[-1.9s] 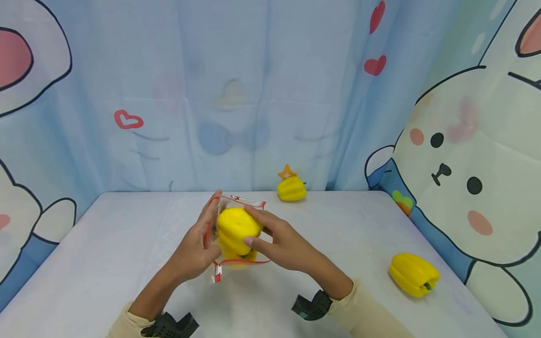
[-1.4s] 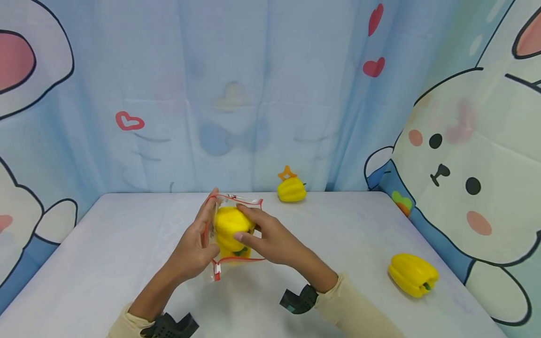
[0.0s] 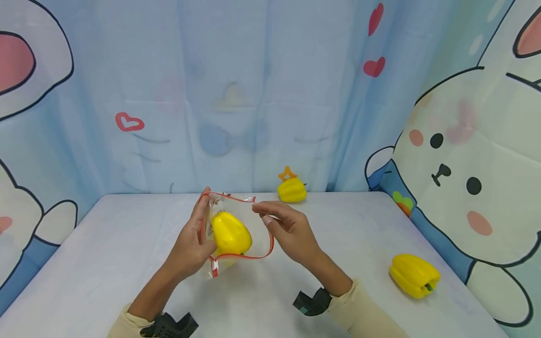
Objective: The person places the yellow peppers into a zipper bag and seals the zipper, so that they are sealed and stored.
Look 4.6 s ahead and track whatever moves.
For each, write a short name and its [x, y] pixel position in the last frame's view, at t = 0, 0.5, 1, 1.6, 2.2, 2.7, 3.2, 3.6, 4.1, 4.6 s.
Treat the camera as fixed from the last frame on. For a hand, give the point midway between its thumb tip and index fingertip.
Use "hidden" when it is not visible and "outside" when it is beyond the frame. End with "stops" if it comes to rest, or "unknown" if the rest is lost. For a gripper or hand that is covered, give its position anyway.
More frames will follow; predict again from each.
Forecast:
yellow bell pepper: [292, 191] [292, 191] [292, 191] [292, 191] [292, 191] [285, 190] [283, 193] [282, 195] [279, 194] [268, 190]
right hand: [276, 212] [297, 202] [307, 198] [317, 186] [314, 185] [308, 188] [307, 192] [306, 194] [302, 191] [292, 186]

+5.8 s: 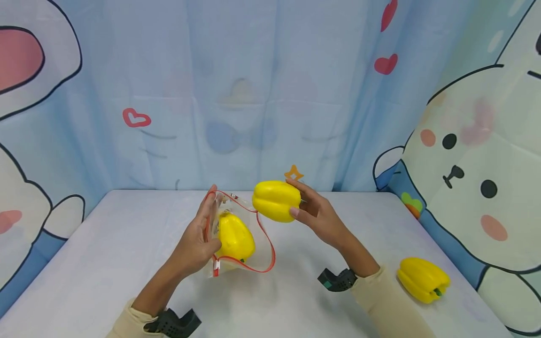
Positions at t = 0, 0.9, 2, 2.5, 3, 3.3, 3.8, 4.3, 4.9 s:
clear zipper bag with red seal: [239, 235] [238, 234] [239, 232] [233, 233] [228, 231] [223, 229] stops
yellow bell pepper: [236, 237] [227, 229] [230, 243] [228, 243] [225, 244] [221, 235] [215, 222] [209, 209] [212, 209]
yellow bell pepper: [276, 201] [256, 235] [237, 222] [232, 219] [225, 219] [220, 221] [218, 226] [219, 231] [216, 237]
right hand: [303, 195] [284, 228] [264, 221] [257, 219] [248, 219] [243, 226] [245, 230] [244, 235] [241, 242]

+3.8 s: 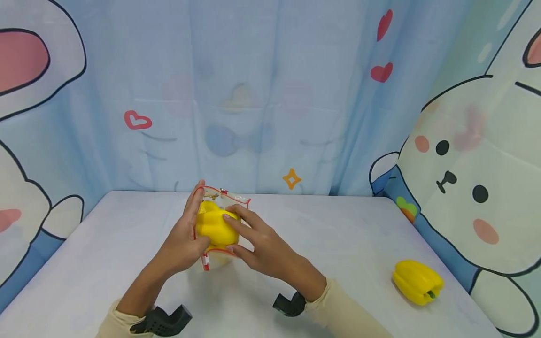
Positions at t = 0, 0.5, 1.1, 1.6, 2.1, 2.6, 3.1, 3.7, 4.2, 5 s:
yellow bell pepper: [214, 223] [208, 210] [211, 210] [209, 209] [210, 210] stops
yellow bell pepper: [217, 227] [218, 232] [214, 238] [214, 236] [218, 238] stops
right hand: [243, 232] [242, 236] [239, 243] [245, 230] [261, 222] [287, 225] [299, 234] [334, 239] [364, 242] [413, 249]

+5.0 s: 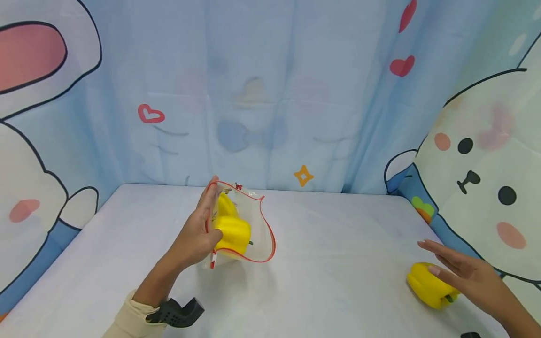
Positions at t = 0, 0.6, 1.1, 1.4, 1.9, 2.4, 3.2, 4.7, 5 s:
yellow bell pepper: [232, 235] [235, 235] [235, 235] [235, 235] [235, 235] [235, 235] [236, 235] [237, 245] [236, 243]
yellow bell pepper: [432, 285] [432, 285] [434, 284] [429, 282] [416, 272] [386, 255] [341, 234] [248, 218] [243, 213]
left hand: [235, 202] [237, 202] [237, 202] [238, 202] [238, 202] [238, 202] [238, 203] [240, 208] [243, 211]
right hand: [431, 251] [454, 268] [454, 278] [447, 274] [433, 264] [403, 245] [361, 226] [273, 215] [269, 211]

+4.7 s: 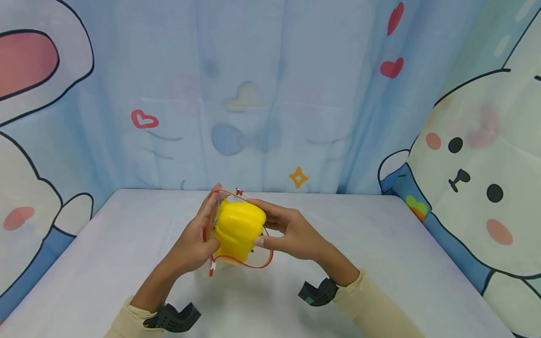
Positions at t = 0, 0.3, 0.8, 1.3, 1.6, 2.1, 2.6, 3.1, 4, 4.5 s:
clear zipper bag with red seal: [238, 233] [238, 231] [234, 230] [233, 229] [232, 229] [232, 227] [228, 226] [231, 228] stops
yellow bell pepper: [232, 248] [231, 246] [226, 244] [224, 243] [224, 243] [225, 242] [223, 243] [222, 248] [224, 256] [229, 253]
yellow bell pepper: [241, 222] [237, 217] [235, 211] [233, 212] [232, 211] [231, 208] [228, 209] [235, 215] [237, 223] [241, 221]
left hand: [235, 212] [238, 214] [235, 214] [234, 213] [235, 213] [234, 210] [228, 207] [227, 205] [235, 214] [228, 240]
right hand: [267, 218] [264, 214] [259, 210] [256, 209] [255, 207] [257, 206] [259, 207] [270, 201] [277, 201] [279, 195]

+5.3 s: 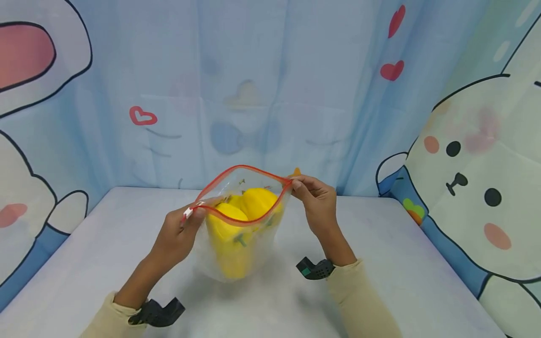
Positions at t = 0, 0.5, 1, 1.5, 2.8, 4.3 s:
clear zipper bag with red seal: [239, 225] [246, 234] [240, 227] [239, 228] [237, 228] [242, 232]
yellow bell pepper: [234, 204] [245, 230] [256, 256] [255, 254] [255, 257] hidden
yellow bell pepper: [260, 206] [269, 214] [264, 210] [263, 210] [257, 213] [278, 211]
yellow bell pepper: [234, 260] [244, 269] [234, 258] [230, 259] [228, 263] [228, 267]
left hand: [227, 211] [232, 203] [218, 193] [212, 197] [213, 197] [223, 201]
right hand: [305, 182] [309, 184] [317, 182] [318, 183] [253, 207] [212, 196]

